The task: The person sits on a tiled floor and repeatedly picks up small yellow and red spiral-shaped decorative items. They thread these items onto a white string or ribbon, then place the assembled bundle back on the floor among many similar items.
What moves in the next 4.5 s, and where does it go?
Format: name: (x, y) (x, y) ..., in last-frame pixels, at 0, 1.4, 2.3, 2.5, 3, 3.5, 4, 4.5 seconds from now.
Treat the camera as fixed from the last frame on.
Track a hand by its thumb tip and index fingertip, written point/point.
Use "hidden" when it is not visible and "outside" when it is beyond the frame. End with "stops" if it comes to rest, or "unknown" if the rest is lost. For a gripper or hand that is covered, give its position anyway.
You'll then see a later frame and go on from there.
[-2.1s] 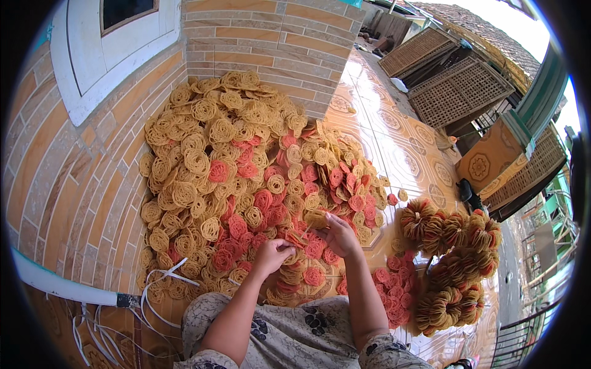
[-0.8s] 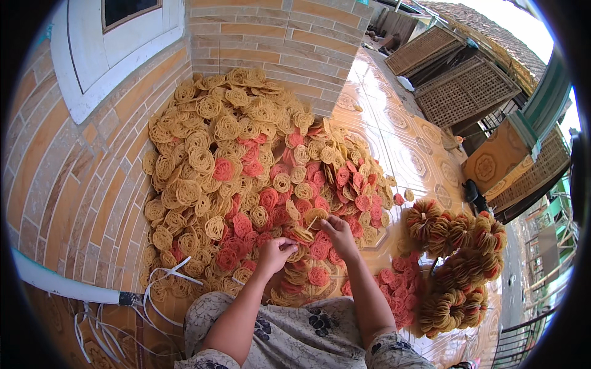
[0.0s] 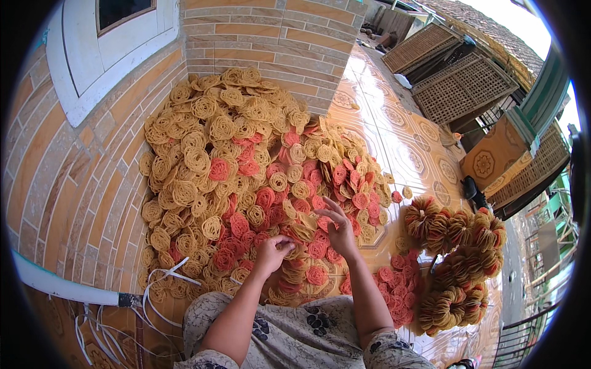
left hand: (294, 244)/(291, 242) (292, 247)/(288, 243) (291, 244)/(287, 242) (277, 238)/(274, 235) (281, 245)/(276, 241) (269, 236)/(265, 234) (271, 239)/(267, 237) (277, 239)/(273, 236)
right hand: (325, 221)/(319, 208) (321, 231)/(329, 223) (319, 219)/(318, 215) (304, 215)/(300, 210) (317, 212)/(317, 215) (292, 219)/(298, 211) (313, 210)/(315, 213) (310, 210)/(313, 209)

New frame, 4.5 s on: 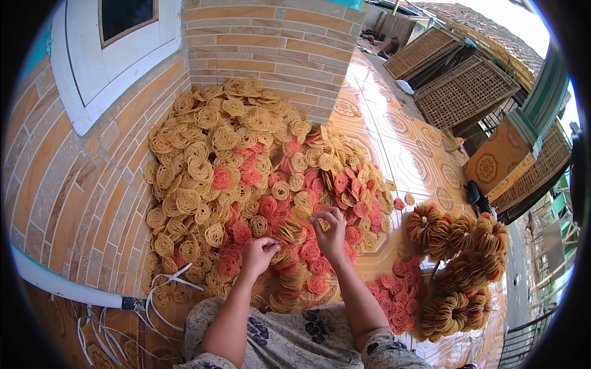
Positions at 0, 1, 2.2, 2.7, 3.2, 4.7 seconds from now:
string of yellow and red spiral crackers: (291, 270) (290, 268) (297, 283) (294, 282) (294, 277) (297, 276)
left hand: (279, 246)/(275, 244) (285, 246)/(281, 243) (320, 259)/(319, 245) (311, 248)/(298, 233) (280, 233)/(282, 236) (285, 251)/(285, 254)
right hand: (311, 218)/(314, 217) (310, 217)/(309, 207) (329, 238)/(344, 211) (327, 233)/(335, 212) (335, 259)/(327, 248) (312, 235)/(317, 228)

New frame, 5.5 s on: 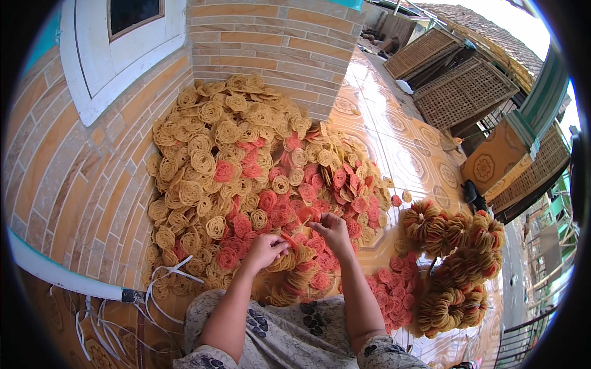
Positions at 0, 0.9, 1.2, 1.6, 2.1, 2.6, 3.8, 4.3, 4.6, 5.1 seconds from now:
red spiral cracker: (309, 216) (286, 238) hidden hidden hidden hidden hidden hidden hidden hidden
yellow spiral cracker: hidden hidden hidden (299, 187) (299, 187) (299, 187) (299, 187) (299, 187) (298, 191) (302, 206)
left hand: (287, 244)/(287, 247) (283, 244)/(283, 248) (279, 237)/(280, 239) (274, 234)/(275, 236) (283, 242)/(282, 245) (284, 240)/(283, 242) (285, 237)/(282, 237) (280, 235)/(280, 236) (279, 234)/(279, 235) (284, 238)/(284, 241)
right hand: (312, 225)/(314, 223) (315, 220)/(316, 218) (308, 211)/(306, 207) (286, 203)/(288, 194) (311, 208)/(309, 202) (317, 210)/(318, 203) (310, 213)/(306, 208) (293, 220)/(300, 204) (299, 198)/(301, 190) (314, 207)/(309, 207)

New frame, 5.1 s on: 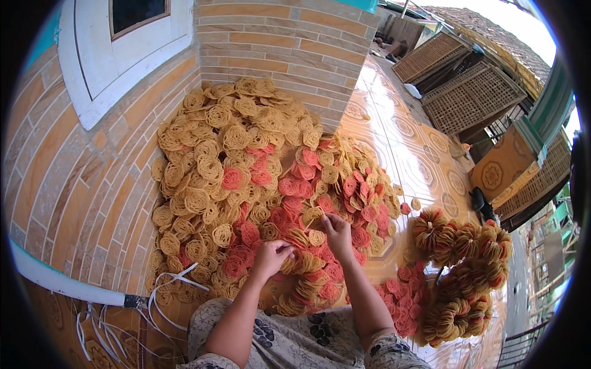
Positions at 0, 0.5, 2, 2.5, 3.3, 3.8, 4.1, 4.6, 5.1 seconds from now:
left hand: (292, 247)/(292, 250) (292, 248)/(291, 250) (293, 248)/(292, 250) (289, 242)/(289, 243) (290, 242)/(290, 243) (291, 245)/(290, 246) (292, 244)/(291, 245) (295, 244)/(294, 242) (304, 243)/(291, 227)
right hand: (323, 215)/(319, 215) (324, 215)/(320, 216) (328, 216)/(323, 218) (328, 188)/(329, 173) (324, 214)/(321, 206) (328, 212)/(326, 213) (325, 219)/(325, 219) (325, 223)/(329, 217) (327, 229)/(338, 227)

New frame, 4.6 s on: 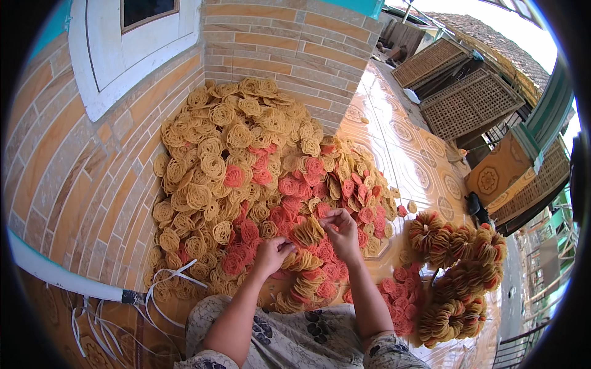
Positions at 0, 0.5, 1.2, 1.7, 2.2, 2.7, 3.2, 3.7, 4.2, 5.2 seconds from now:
string of yellow and red spiral crackers: (309, 269) (308, 270) (305, 275) (306, 280) (302, 283) (304, 281) (296, 274) (299, 272) stops
left hand: (294, 243)/(293, 241) (303, 242)/(290, 226) (317, 254)/(312, 224) (324, 254)/(315, 221) (324, 258)/(311, 225) (318, 250)/(316, 238) (263, 240)/(266, 244) (273, 242)/(274, 247) (275, 240)/(278, 243) (282, 241)/(281, 239)
right hand: (324, 223)/(328, 217) (326, 228)/(336, 226) (327, 232)/(338, 242) (339, 232)/(351, 245) (335, 235)/(348, 251) (336, 235)/(349, 252) (292, 212)/(298, 208) (301, 212)/(299, 214) (302, 229)/(299, 225) (296, 217)/(297, 221)

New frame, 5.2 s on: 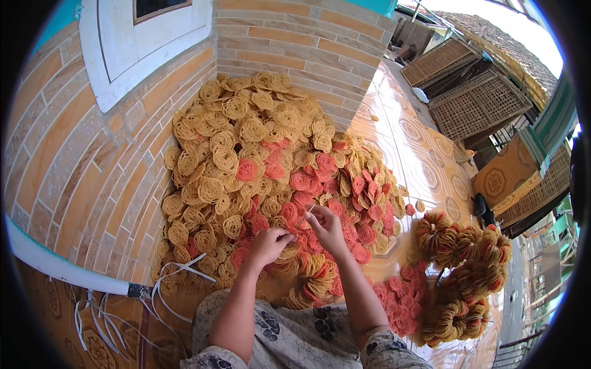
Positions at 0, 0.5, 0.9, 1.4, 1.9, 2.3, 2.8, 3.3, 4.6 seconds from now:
string of yellow and red spiral crackers: (310, 267) (328, 255) (324, 253) (320, 254) (321, 252) (324, 257) stops
left hand: (292, 236)/(291, 235) (275, 329)/(266, 327) (276, 302)/(267, 295) (262, 305)/(261, 302) (263, 300)/(264, 292) (278, 300)/(272, 294) (285, 298)/(275, 294) (277, 289)/(276, 295) (283, 289)/(280, 287)
right hand: (307, 212)/(308, 216) (396, 243)/(392, 248) (392, 248)/(386, 252) stops

